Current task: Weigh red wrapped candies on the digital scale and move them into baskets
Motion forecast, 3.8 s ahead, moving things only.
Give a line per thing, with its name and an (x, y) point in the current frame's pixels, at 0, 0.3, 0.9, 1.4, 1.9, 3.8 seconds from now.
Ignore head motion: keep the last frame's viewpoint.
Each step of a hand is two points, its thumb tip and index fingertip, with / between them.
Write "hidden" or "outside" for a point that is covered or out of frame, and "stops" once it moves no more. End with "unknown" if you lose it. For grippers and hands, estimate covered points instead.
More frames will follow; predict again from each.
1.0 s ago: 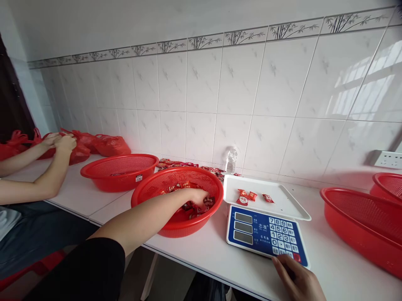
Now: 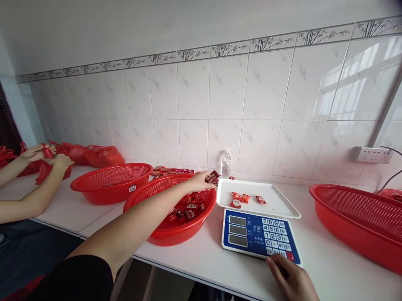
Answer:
handful of dark red wrapped candies: (212, 177) (236, 182) (257, 198) (254, 198) (250, 199) (250, 199)
left hand: (215, 188)/(213, 181) (239, 195)/(237, 185) (268, 200)/(258, 188) (262, 197)/(259, 197) (260, 246)/(260, 250) (248, 233)/(250, 236)
right hand: (267, 262)/(270, 272) (267, 259)/(270, 271) (267, 255)/(271, 269) (266, 254)/(271, 268) (267, 256)/(270, 268) (205, 184)/(205, 179)

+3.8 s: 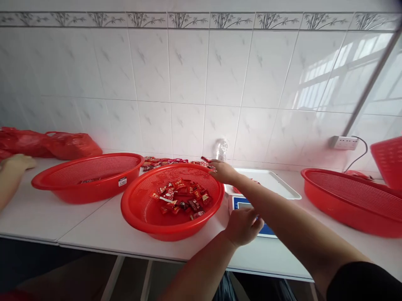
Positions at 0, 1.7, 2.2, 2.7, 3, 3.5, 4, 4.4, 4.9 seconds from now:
red candy with white label: (206, 161) (269, 182) (269, 180) (269, 180) (267, 180) (268, 181) (265, 165) (263, 157) (297, 148)
red candy with round logo: (240, 189) (240, 189) (240, 189) (240, 189) (241, 190) (240, 182) (251, 168) (256, 161) (296, 149)
red and white wrapped candy: (240, 178) (240, 178) (245, 178) (241, 177) (241, 182) (239, 179) (248, 165) (254, 163) (294, 153)
right hand: (210, 173)/(208, 168) (272, 185)/(263, 180) (284, 180)/(270, 179) (276, 177)/(270, 178) (272, 178)/(266, 178) (277, 179)/(267, 180) (270, 166)/(267, 166) (266, 165)/(259, 158) (295, 155)/(291, 150)

